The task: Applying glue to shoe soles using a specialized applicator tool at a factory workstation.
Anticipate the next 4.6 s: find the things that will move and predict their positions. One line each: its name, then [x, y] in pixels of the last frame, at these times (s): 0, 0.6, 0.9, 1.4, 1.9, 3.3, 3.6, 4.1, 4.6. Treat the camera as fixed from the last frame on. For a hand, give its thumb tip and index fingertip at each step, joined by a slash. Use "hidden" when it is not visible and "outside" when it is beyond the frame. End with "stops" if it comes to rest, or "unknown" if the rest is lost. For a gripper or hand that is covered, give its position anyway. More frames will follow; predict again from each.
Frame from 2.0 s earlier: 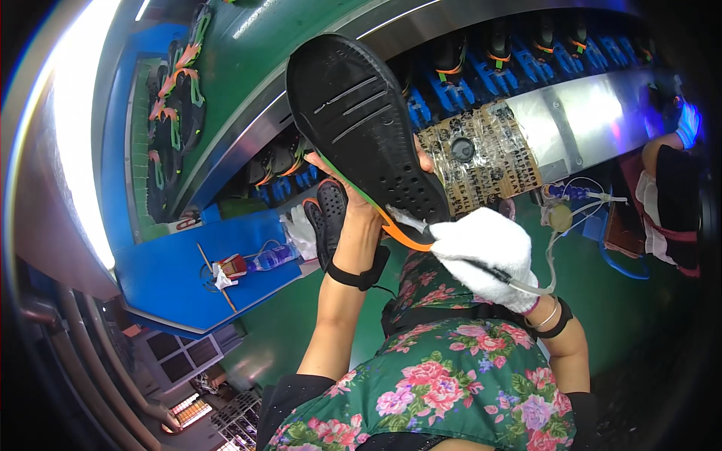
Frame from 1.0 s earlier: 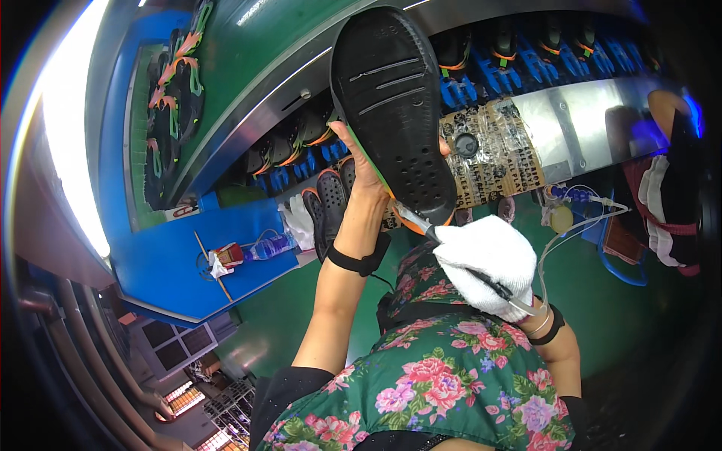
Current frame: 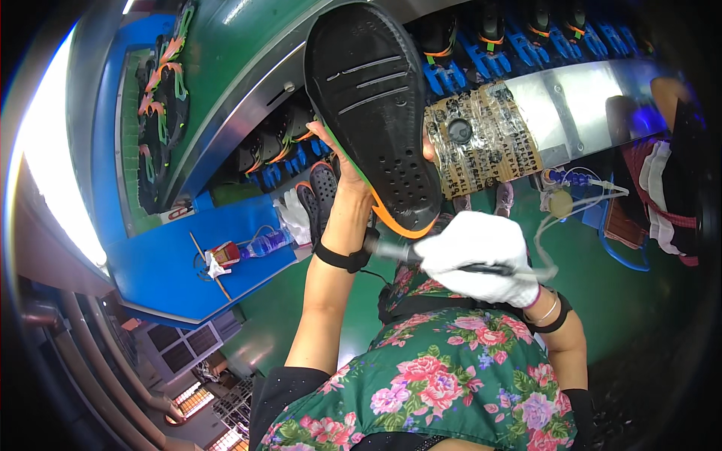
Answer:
glue brush applicator with tube: [420, 257] [432, 235] [430, 239] [464, 207] [467, 190] [418, 156] [403, 176] [413, 167] [401, 226]
black sole with orange-green trim: [378, 118] [425, 142] [436, 156] [435, 165] [449, 164] [404, 140] [383, 125] [358, 120] [352, 118]
left hand: [292, 128]/[395, 90] [336, 118]/[440, 117] [372, 119]/[451, 137] [389, 126]/[452, 141] [425, 173]/[455, 170] [369, 160]/[434, 138] [352, 145]/[418, 114] [326, 135]/[406, 91] [314, 138]/[398, 92]
right hand: [438, 264]/[430, 255] [445, 265]/[426, 259] [447, 269]/[426, 264] [471, 220]/[466, 208] [476, 201]/[470, 192] [438, 182]/[427, 162] [426, 193]/[415, 177] [424, 207]/[407, 196] [422, 243]/[413, 231]

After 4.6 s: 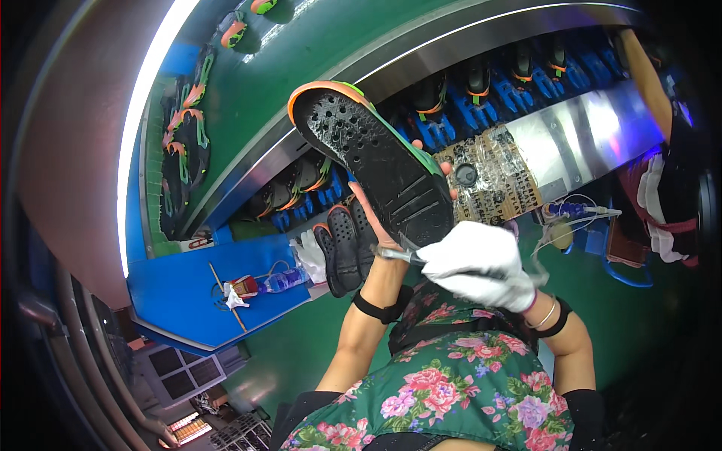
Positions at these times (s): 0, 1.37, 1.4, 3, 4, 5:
glue brush applicator with tube: [422, 258] [432, 277] [432, 284] [489, 201] [528, 216] [466, 211]
black sole with orange-green trim: [378, 163] [448, 170] [453, 174] [251, 198] hidden hidden
left hand: [344, 180]/[418, 141] [381, 184]/[431, 175] [383, 186]/[430, 179] [219, 208]/[273, 147] outside [343, 169]/[349, 164]
right hand: [440, 273]/[433, 262] [446, 304]/[427, 299] [446, 309]/[427, 305] [502, 208]/[501, 189] [534, 221]/[532, 209] [479, 224]/[475, 200]

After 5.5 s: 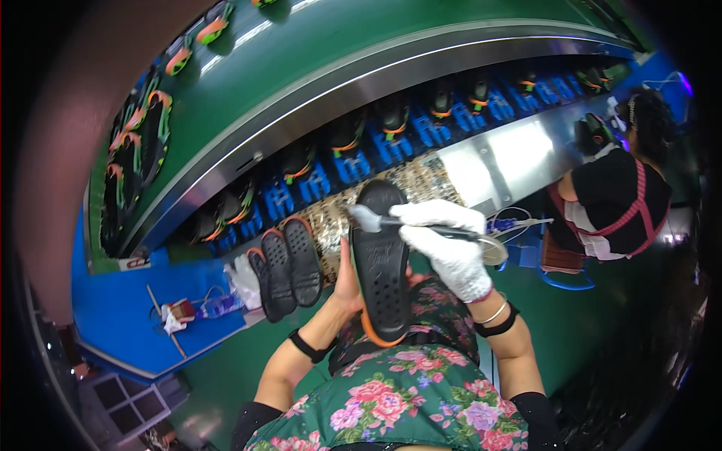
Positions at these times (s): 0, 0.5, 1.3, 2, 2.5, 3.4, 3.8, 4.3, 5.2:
glue brush applicator with tube: [397, 223] [377, 185] [355, 222] [361, 251] [372, 244] [378, 259] [380, 264] [386, 267] [395, 266]
black sole with orange-green trim: [381, 265] [379, 235] [367, 222] [353, 222] [343, 218] [317, 192] [311, 185] [316, 177] [333, 178]
left hand: [334, 235]/[405, 243] [327, 231]/[385, 207] [317, 229]/[372, 210] [304, 222]/[368, 206] [290, 214]/[374, 207] [254, 205]/[340, 166] [245, 206]/[343, 164] [253, 197]/[352, 177] [261, 192]/[358, 162]
right hand: [407, 232]/[404, 214] [388, 228]/[372, 203] [374, 261]/[360, 238] [379, 276]/[361, 258] [386, 278]/[372, 260] [392, 280]/[387, 269] [392, 284]/[391, 275] [398, 284]/[396, 275] [406, 283]/[407, 277]

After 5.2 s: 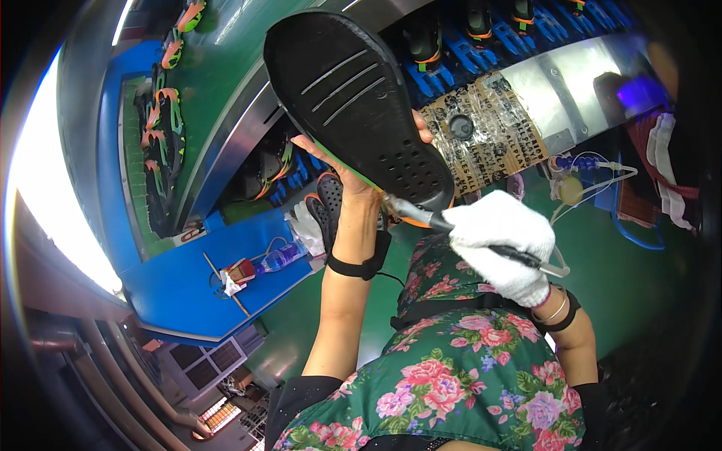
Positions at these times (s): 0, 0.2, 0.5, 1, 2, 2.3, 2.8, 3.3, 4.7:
glue brush applicator with tube: [444, 223] [455, 221] [453, 231] [446, 234] [457, 170] [453, 187] [431, 156] [408, 162] [424, 181]
black sole with orange-green trim: [361, 118] [356, 122] [357, 126] [414, 137] [438, 167] [441, 164] [426, 147] [429, 154] [351, 125]
left hand: [280, 151]/[388, 94] [279, 156]/[393, 105] [288, 156]/[401, 120] [313, 132]/[434, 105] [416, 157]/[443, 152] [421, 175]/[451, 166] [378, 173]/[439, 142] [388, 181]/[439, 156] [333, 137]/[394, 81]
right hand: [459, 244]/[458, 239] [465, 240]/[463, 233] [467, 243]/[467, 232] [457, 269]/[440, 257] [472, 187]/[466, 174] [469, 198]/[459, 190] [457, 196]/[435, 180] [444, 210]/[417, 176] [436, 220]/[427, 205]

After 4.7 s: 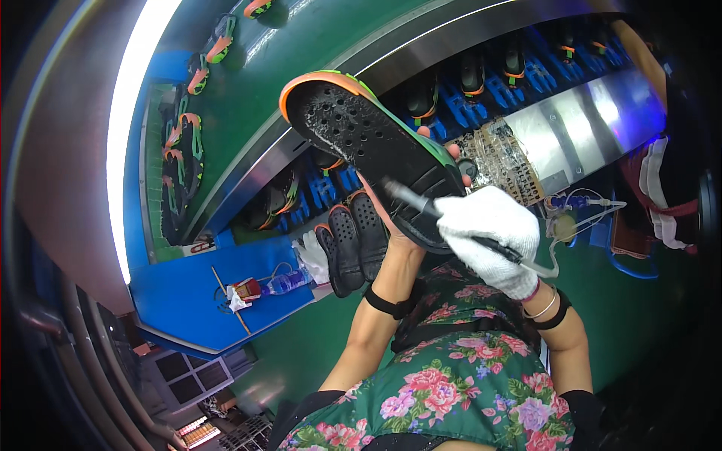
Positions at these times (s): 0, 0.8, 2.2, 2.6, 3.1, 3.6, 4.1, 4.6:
glue brush applicator with tube: [440, 211] [438, 248] [435, 260] [431, 268] [461, 144] [481, 199] [476, 219] [509, 211]
black sole with orange-green trim: [378, 160] [387, 151] [447, 166] [416, 159] [425, 186] [261, 193] hidden hidden
left hand: [362, 169]/[417, 126] [342, 176]/[418, 132] [395, 176]/[440, 171] [377, 170]/[434, 156] [396, 192]/[440, 180] [223, 197]/[262, 136] [222, 161]/[229, 139] outside
right hand: [447, 244]/[442, 230] [447, 267]/[443, 260] [451, 286]/[439, 279] [443, 267]/[438, 255] [469, 179]/[446, 170] [494, 209]/[492, 192] [481, 222]/[479, 209] [517, 216]/[516, 202]

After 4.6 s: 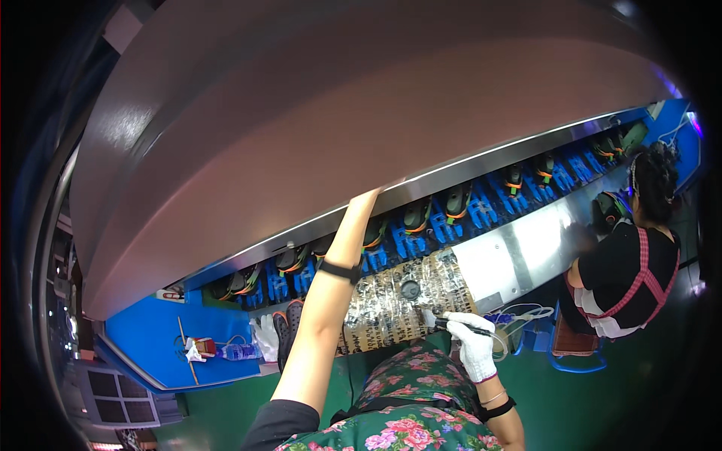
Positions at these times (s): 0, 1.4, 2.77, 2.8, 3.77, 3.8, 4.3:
glue brush applicator with tube: [448, 324] [393, 296] [375, 306] [373, 309] [372, 313] [368, 318] [375, 323]
black sole with orange-green trim: hidden [385, 337] [379, 312] [379, 312] [367, 302] [368, 301] [357, 296]
left hand: [399, 133]/[388, 130] [352, 307]/[407, 325] [336, 305]/[381, 291] [339, 305]/[383, 293] [328, 296]/[385, 292] [330, 295]/[389, 292] [319, 293]/[387, 301]
right hand: [454, 328]/[455, 317] [399, 303]/[398, 289] [384, 333]/[376, 317] [382, 337]/[372, 320] [377, 342]/[370, 327] [374, 346]/[365, 333] [382, 349]/[372, 335]

